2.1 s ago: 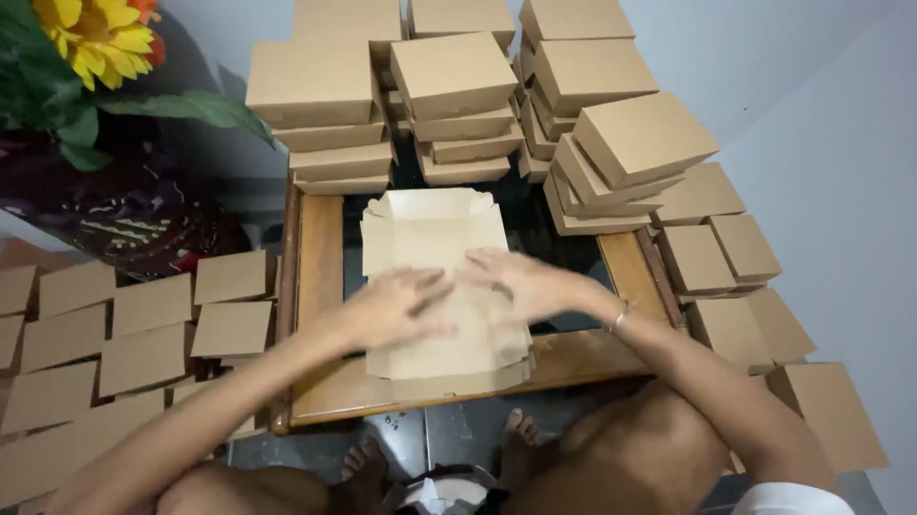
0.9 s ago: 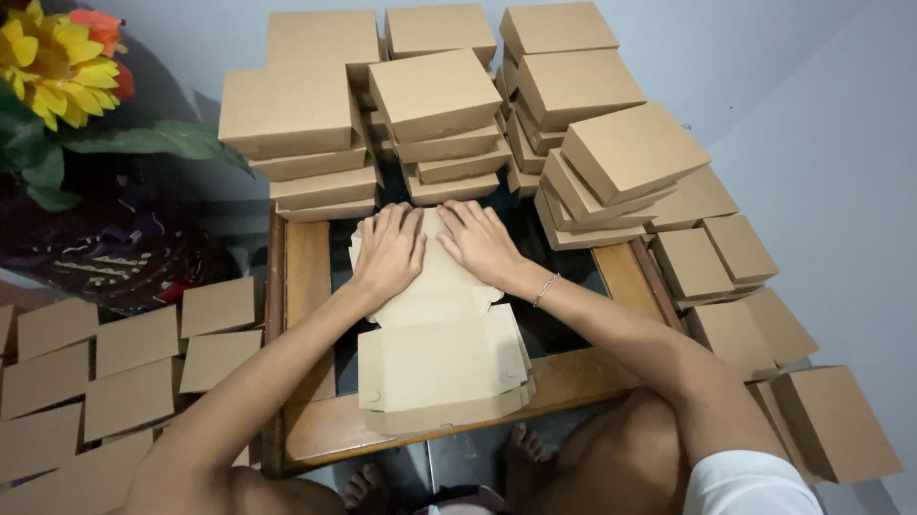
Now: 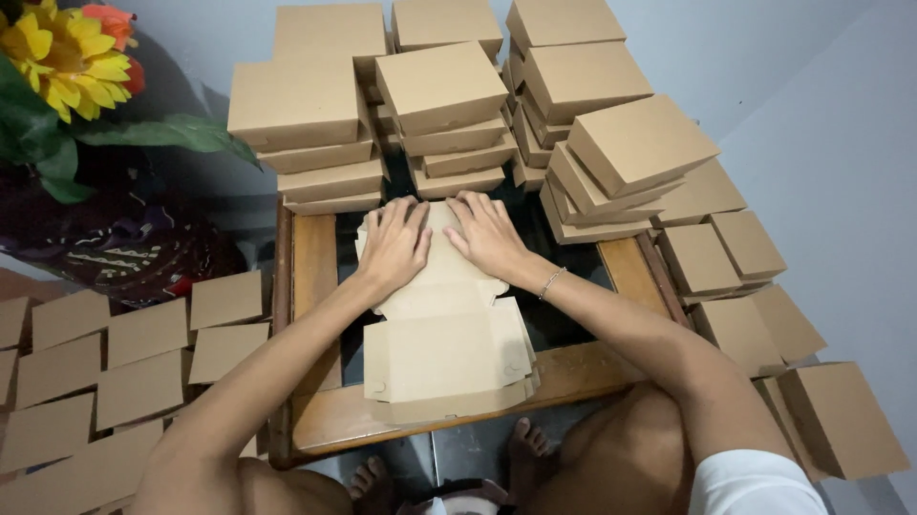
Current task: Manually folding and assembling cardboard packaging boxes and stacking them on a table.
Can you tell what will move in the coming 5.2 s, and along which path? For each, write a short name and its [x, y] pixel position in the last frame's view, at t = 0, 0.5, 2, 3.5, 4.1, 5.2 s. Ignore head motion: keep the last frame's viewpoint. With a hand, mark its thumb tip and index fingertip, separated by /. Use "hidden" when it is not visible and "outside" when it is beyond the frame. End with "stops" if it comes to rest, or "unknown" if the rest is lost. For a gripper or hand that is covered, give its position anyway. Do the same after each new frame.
left hand: [428, 233]/[426, 207] [431, 233]/[429, 206] [442, 239]/[429, 198] [412, 225]/[429, 212] [390, 234]/[394, 232] [417, 264]/[416, 249]
right hand: [446, 231]/[449, 203] [447, 230]/[452, 203] [447, 235]/[452, 202] [454, 225]/[455, 223] [466, 228]/[461, 230] [486, 247]/[471, 245]

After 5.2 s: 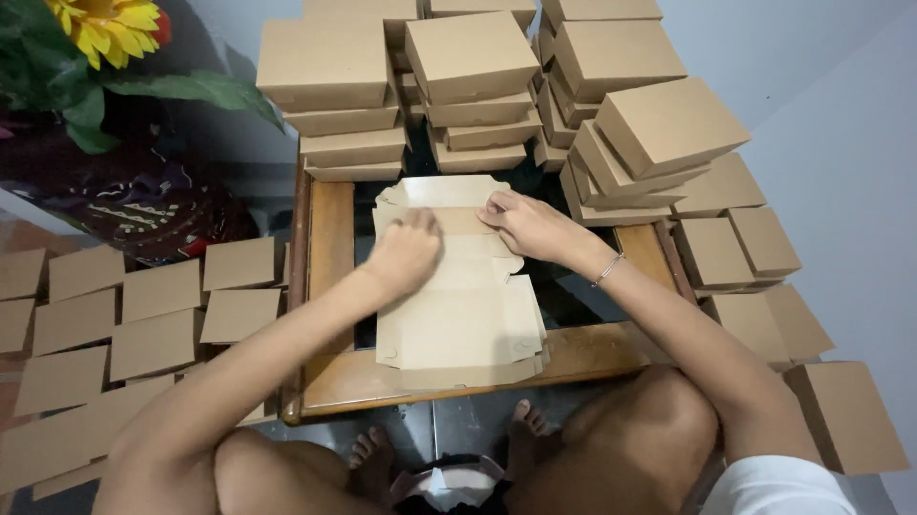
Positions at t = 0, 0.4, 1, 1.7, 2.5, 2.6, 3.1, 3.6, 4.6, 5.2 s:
left hand: [434, 243]/[434, 228] [504, 304]/[495, 249] [503, 306]/[497, 251] [501, 302]/[496, 243] [503, 301]/[493, 249] [503, 299]/[492, 249] [503, 300]/[494, 246] [504, 298]/[494, 244] [507, 298]/[517, 270] [514, 318]/[517, 269]
right hand: [505, 229]/[490, 227] [513, 227]/[483, 218] [494, 222]/[467, 221] [485, 218]/[450, 217] [440, 218]/[404, 219] [439, 216]/[405, 217] [480, 227]/[439, 219] [510, 222]/[486, 219] [478, 218]/[494, 166] [469, 208]/[470, 203]

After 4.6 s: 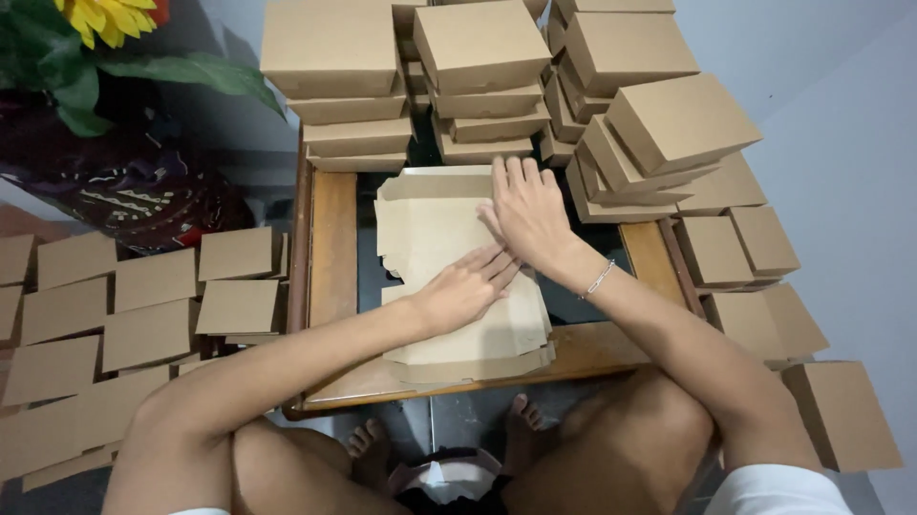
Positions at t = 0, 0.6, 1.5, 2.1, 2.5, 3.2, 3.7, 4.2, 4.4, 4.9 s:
flat cardboard box blank: [460, 272] [460, 272] [453, 235] [458, 248] stops
left hand: [510, 291]/[520, 262] [516, 310]/[520, 262] [500, 283]/[484, 236] [496, 271]/[478, 223] [497, 268]/[478, 245] [493, 271]/[479, 224] [487, 273]/[473, 236] [489, 273]/[483, 279] [506, 305]/[498, 302] [469, 256]/[467, 214]
right hand: [481, 210]/[500, 157] [472, 199]/[473, 195] [477, 152]/[463, 156] [501, 195]/[483, 189] [486, 247]/[472, 241] [519, 195]/[502, 179] [515, 218]/[516, 213] [475, 245]/[470, 214] [479, 247]/[469, 217] [493, 240]/[481, 217]

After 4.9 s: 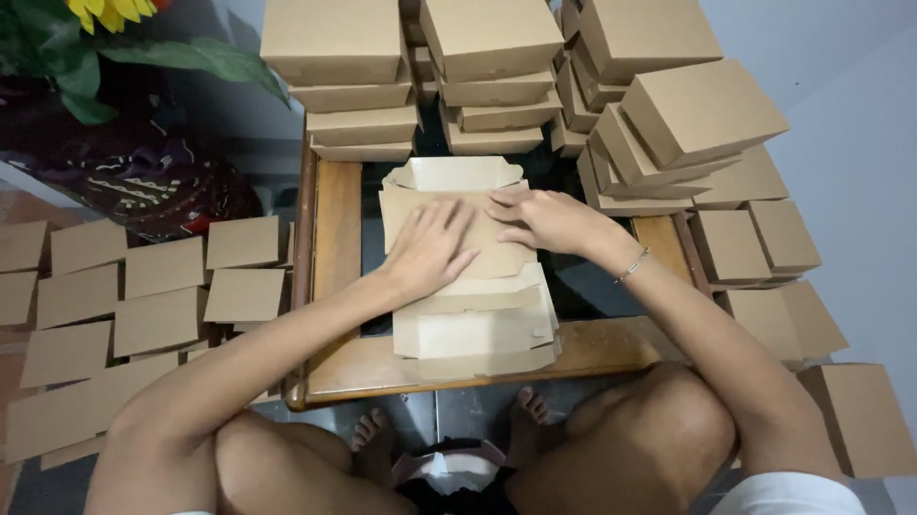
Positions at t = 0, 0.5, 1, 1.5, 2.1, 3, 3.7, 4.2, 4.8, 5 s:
left hand: [475, 252]/[472, 209] [495, 292]/[497, 238] [489, 297]/[504, 240] [484, 299]/[500, 246] [488, 300]/[493, 257] [492, 294]/[492, 239] [503, 261]/[480, 205] [507, 243]/[493, 186] [471, 247]/[451, 182] [464, 268]/[443, 191]
right hand: [499, 235]/[487, 212] [501, 219]/[499, 208] [488, 211]/[479, 202] [464, 224]/[476, 210] [420, 228]/[407, 203] [471, 224]/[461, 202] [499, 222]/[496, 200] [500, 223]/[505, 208] [501, 221]/[501, 197] [501, 222]/[503, 196]

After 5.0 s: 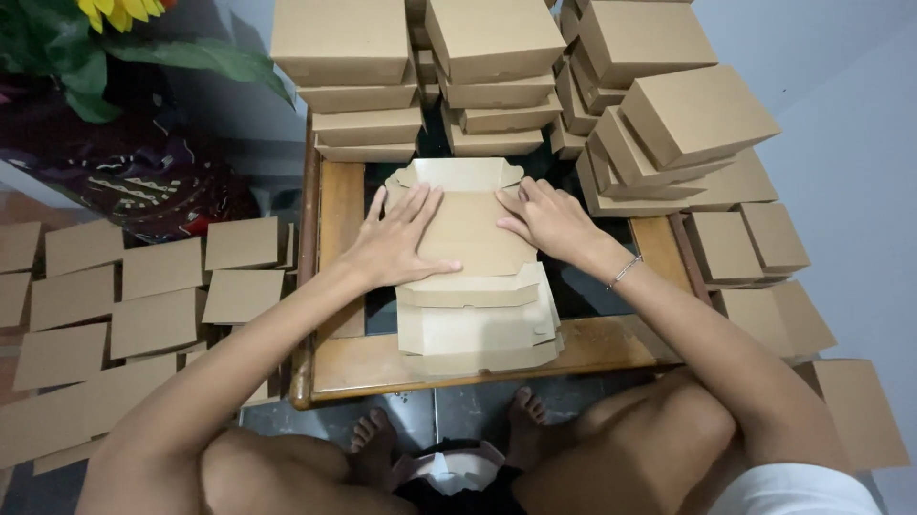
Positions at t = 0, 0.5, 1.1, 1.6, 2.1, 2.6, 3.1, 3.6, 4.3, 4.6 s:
flat cardboard box blank: [464, 245] [465, 245] [463, 246] [470, 236] [467, 236] [460, 217] [460, 218] [459, 220] [456, 227] [465, 230]
left hand: [462, 267]/[442, 191] [438, 291]/[431, 194] [435, 258]/[425, 195] [403, 195]/[428, 163] [412, 197]/[424, 181] [412, 161]/[409, 177] [407, 164]/[405, 180] [398, 150]/[391, 166] [476, 175]/[476, 191] [483, 191]/[486, 206]
right hand: [499, 222]/[500, 196] [511, 223]/[522, 186] [503, 248]/[497, 196] [523, 197]/[528, 142] [540, 185]/[545, 136] [476, 231]/[475, 216] [465, 253]/[456, 211] [463, 252]/[455, 211] [479, 267]/[479, 249] [466, 287]/[465, 261]

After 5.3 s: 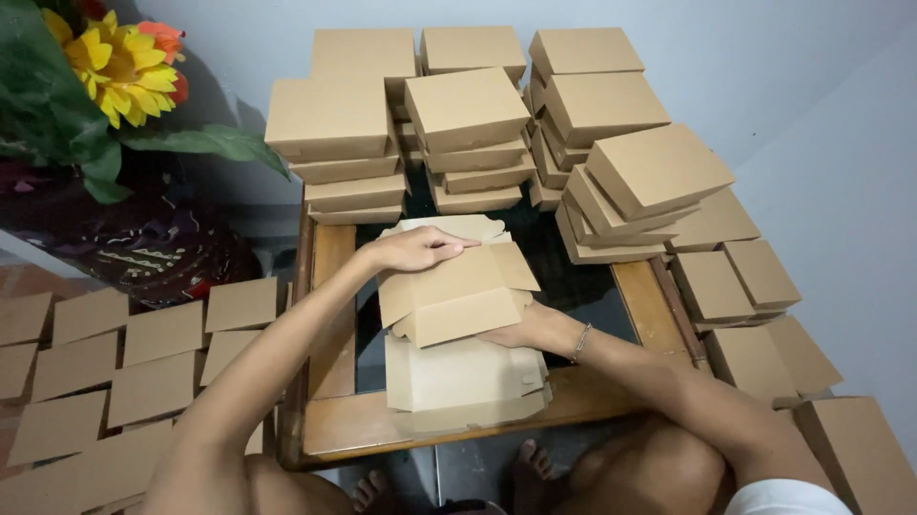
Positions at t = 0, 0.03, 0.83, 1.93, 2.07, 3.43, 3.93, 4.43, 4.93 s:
left hand: [461, 250]/[482, 247] [462, 250]/[482, 247] [458, 258]/[479, 249] [468, 289]/[484, 268] [471, 289]/[487, 264] [487, 316]/[488, 261] [485, 318]/[486, 264] [483, 316]/[478, 277] [482, 314]/[469, 285]
right hand: [484, 329]/[475, 306] [484, 329]/[475, 305] [424, 405]/[394, 363] [488, 253]/[479, 251] [489, 249]/[484, 248] [486, 246]/[493, 238] [473, 249]/[478, 242] [433, 250]/[440, 239] [403, 256]/[412, 240]

